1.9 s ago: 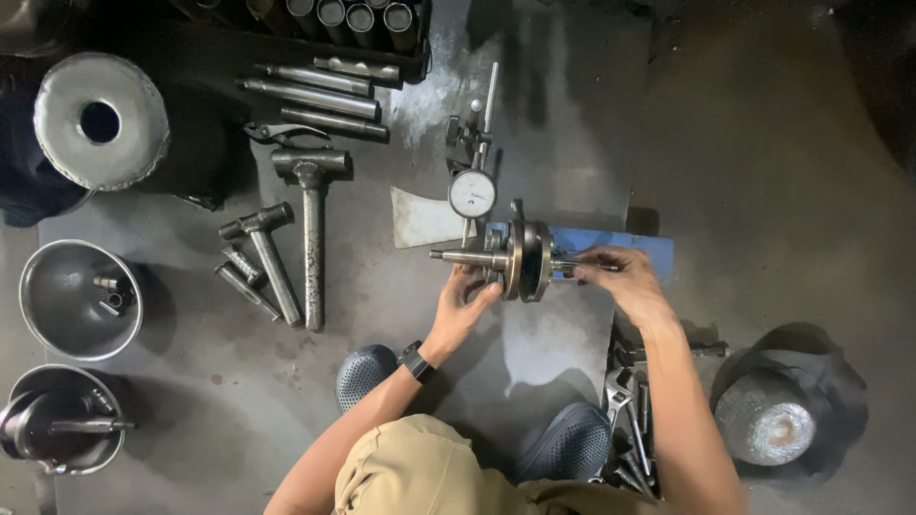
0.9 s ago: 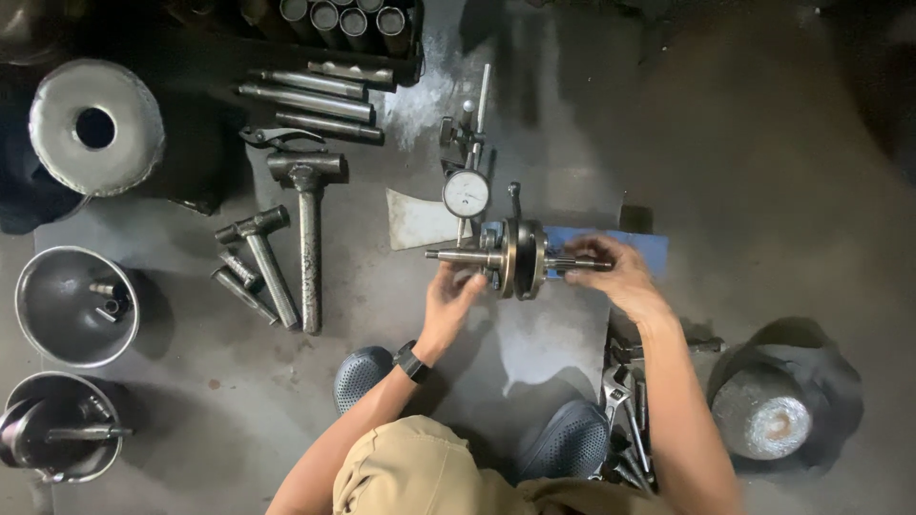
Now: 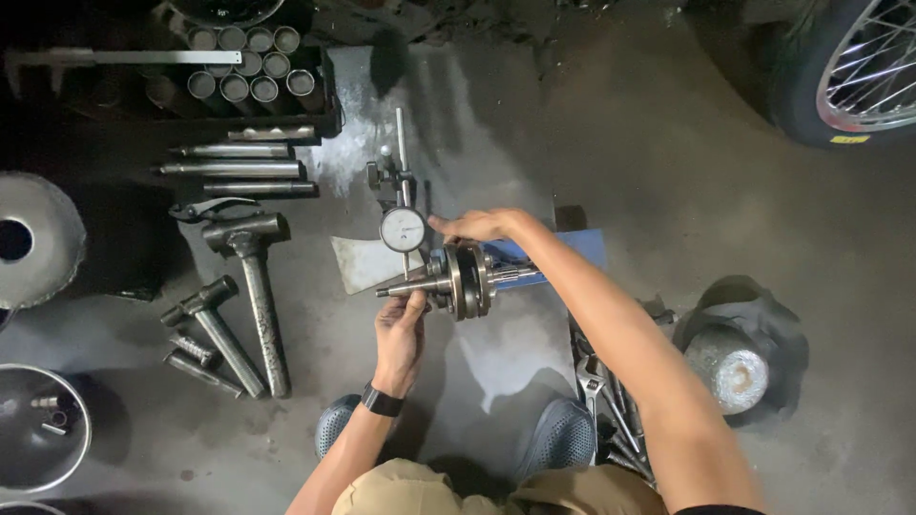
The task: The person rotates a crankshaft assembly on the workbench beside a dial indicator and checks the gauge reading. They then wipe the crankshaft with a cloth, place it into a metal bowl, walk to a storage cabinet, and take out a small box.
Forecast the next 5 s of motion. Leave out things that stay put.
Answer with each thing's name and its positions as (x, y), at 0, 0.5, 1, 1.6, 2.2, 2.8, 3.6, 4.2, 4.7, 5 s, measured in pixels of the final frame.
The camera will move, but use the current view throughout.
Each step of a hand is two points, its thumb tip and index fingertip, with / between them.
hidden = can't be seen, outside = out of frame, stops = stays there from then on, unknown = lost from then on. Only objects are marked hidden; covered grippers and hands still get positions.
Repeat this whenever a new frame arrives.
steel crankshaft with silver connecting rod: (467, 280) (466, 282) (467, 285) (469, 283) (461, 302) (488, 350) (478, 276) stops
left hand: (419, 292)/(426, 282) (419, 294)/(424, 278) (419, 301)/(424, 284) (421, 299)/(426, 285) (361, 344)/(370, 331) (396, 267)/(453, 283) (411, 294)/(423, 301) (409, 290)/(420, 287) (451, 307)/(439, 281) (452, 307)/(439, 284)
right hand: (431, 220)/(445, 247) (430, 222)/(449, 247) (426, 231)/(445, 250) (434, 228)/(448, 238) (475, 319)/(489, 313) (590, 341)/(594, 331) (522, 285)/(522, 262) (513, 279)/(509, 258) (526, 259)/(525, 277) (523, 275)/(520, 268)

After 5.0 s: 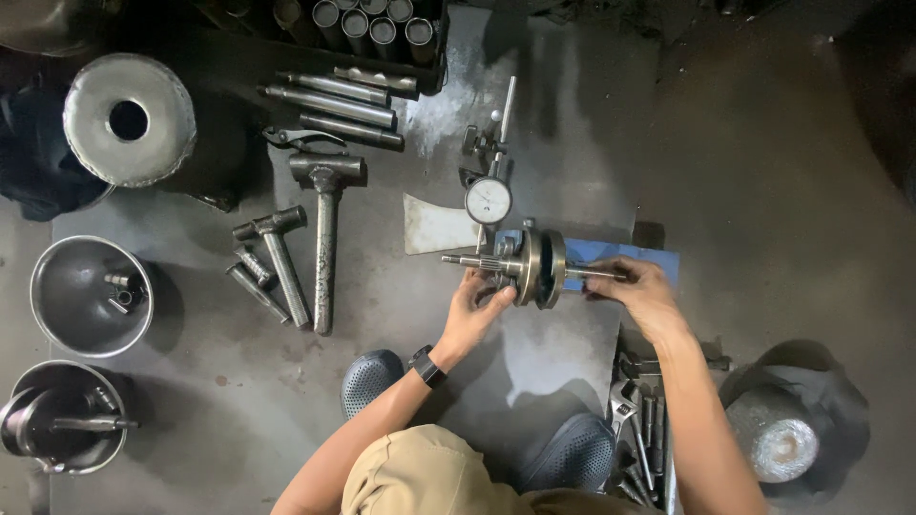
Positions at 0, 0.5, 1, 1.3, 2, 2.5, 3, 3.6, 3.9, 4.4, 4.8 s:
steel crankshaft with silver connecting rod: (540, 267) (539, 268) (538, 268) (537, 270) (507, 308) (434, 346) (262, 405) (74, 410) (117, 482) outside outside
dark green cloth: (34, 157) (34, 157) (34, 157) (34, 157) (34, 157) (34, 157) (34, 157) (34, 157) (36, 138) outside (164, 224)
left hand: (511, 292)/(501, 267) (510, 293)/(503, 275) (509, 294)/(503, 282) (499, 284)/(493, 267) (434, 241)/(475, 251) (361, 280)/(392, 300) (177, 304)/(243, 246) (18, 389)/(80, 351) (62, 484)/(119, 429) outside outside
right hand: (591, 279)/(588, 271) (594, 276)/(589, 273) (596, 273)/(590, 275) (596, 278)/(587, 267) (630, 404)/(613, 376) (521, 274)/(503, 290) (217, 469)/(218, 445) outside outside/(19, 131) outside outside

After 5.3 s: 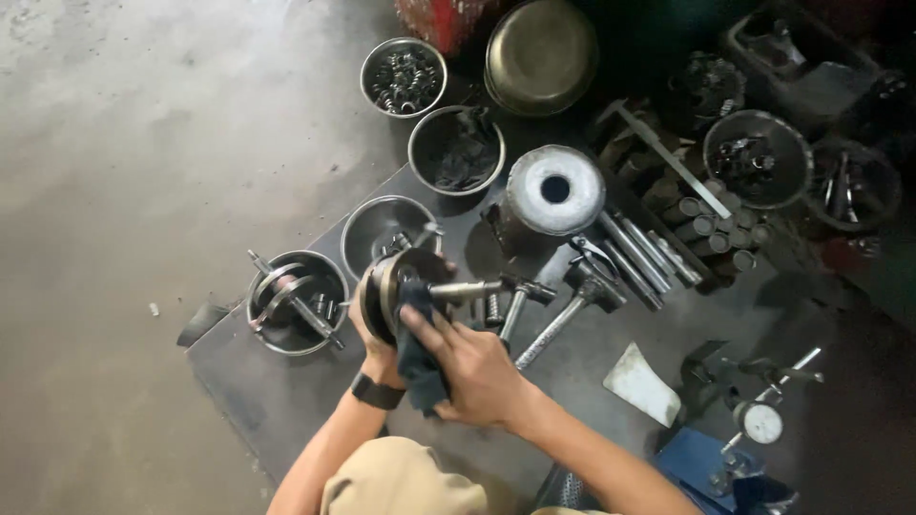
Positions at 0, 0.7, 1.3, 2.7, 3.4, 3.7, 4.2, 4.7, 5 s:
steel crankshaft with silver connecting rod: (405, 293) (403, 298) (441, 337) (404, 236) (380, 244) (384, 215) stops
dark green cloth: (421, 351) (466, 368) (497, 339) stops
round steel bowl with a few small parts: (388, 239) (388, 239) (388, 239) (388, 239) (388, 239) (402, 239) (409, 226) (404, 225) (389, 219)
left hand: (366, 274)/(404, 258) (361, 290)/(411, 257) (407, 288)/(455, 280) (333, 385)/(347, 380) (322, 384)/(332, 378) (376, 269)/(357, 234) (394, 235)/(376, 206) (393, 239)/(370, 207) (387, 240)/(360, 207)
right hand: (426, 389)/(414, 306) (454, 365)/(453, 304) (487, 256)/(487, 225) (376, 258)/(375, 252) (378, 249)/(375, 242) (451, 252)/(461, 261) (456, 236)/(466, 255) (454, 224)/(461, 246) (461, 221)/(463, 237)

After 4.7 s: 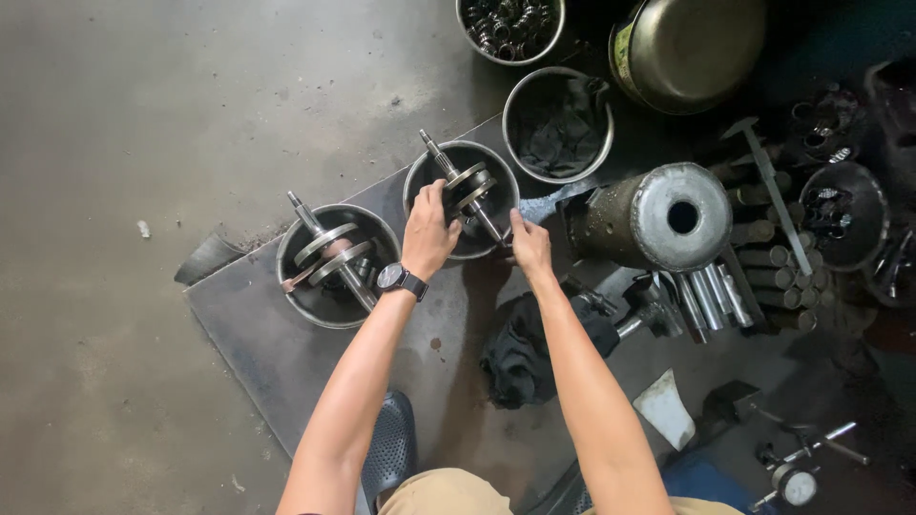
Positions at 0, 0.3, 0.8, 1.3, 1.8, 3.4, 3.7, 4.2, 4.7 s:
steel crankshaft with copper connecting rod: (332, 252) (332, 252) (326, 255) (315, 249) (312, 311) (491, 316) (475, 337) (468, 354) (533, 426)
dark green cloth: (535, 352) (535, 352) (535, 352) (535, 352) (535, 352) (558, 383) (530, 382) (533, 413) (532, 413)
left hand: (456, 222)/(441, 179) (451, 223)/(431, 179) (325, 368)/(311, 349) (296, 402)/(292, 389) (246, 301)/(315, 265) (463, 345)/(488, 291) (463, 333)/(529, 301) (453, 342)/(520, 325) (537, 403)/(578, 385)
right hand: (514, 210)/(511, 233) (525, 210)/(518, 225) (306, 303)/(297, 276) (275, 277)/(283, 267) (309, 352)/(321, 334) (544, 384)/(555, 285) (535, 444)/(541, 388) (595, 393)/(546, 360) (669, 321)/(580, 320)

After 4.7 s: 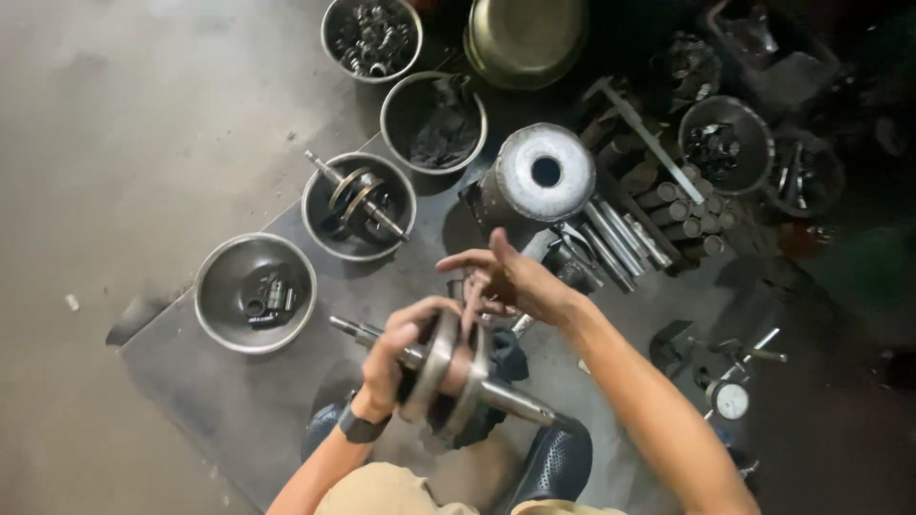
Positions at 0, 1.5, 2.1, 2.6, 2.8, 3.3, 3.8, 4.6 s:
steel crankshaft with copper connecting rod: (448, 375) (270, 272) (276, 281) (244, 281) stops
dark green cloth: (487, 386) (487, 386) (487, 386) (487, 386) (487, 386) (487, 386) (487, 386) (476, 352)
dark metal pliers: (575, 243) hidden hidden (572, 251) (567, 248) (592, 223) hidden hidden
left hand: (402, 329)/(455, 313) (251, 395)/(261, 384) (194, 332)/(196, 316) (272, 283)/(249, 261) (443, 294)/(448, 267) (504, 300)/(510, 282) (452, 330)/(458, 300) (485, 403)/(505, 393)
right hand: (515, 233)/(458, 261) (221, 257)/(238, 254) (220, 324)/(222, 317) (555, 257)/(561, 253) (551, 251)/(566, 236) (593, 218)/(619, 202) (584, 190)/(559, 179) (456, 239)/(477, 195)

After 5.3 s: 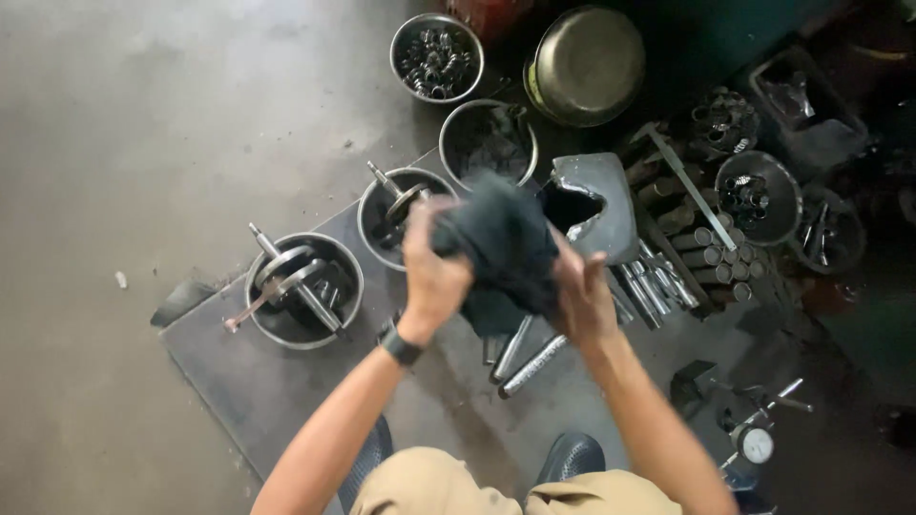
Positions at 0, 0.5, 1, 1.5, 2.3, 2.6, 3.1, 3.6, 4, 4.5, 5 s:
dark green cloth: (498, 255) (509, 125) (624, 95) hidden hidden hidden hidden hidden hidden hidden hidden
left hand: (470, 234)/(455, 194) (449, 259)/(440, 198) outside/(708, 416) outside unknown
right hand: (570, 248)/(527, 221) (478, 147)/(510, 113) (566, 352)/(568, 340) outside unknown

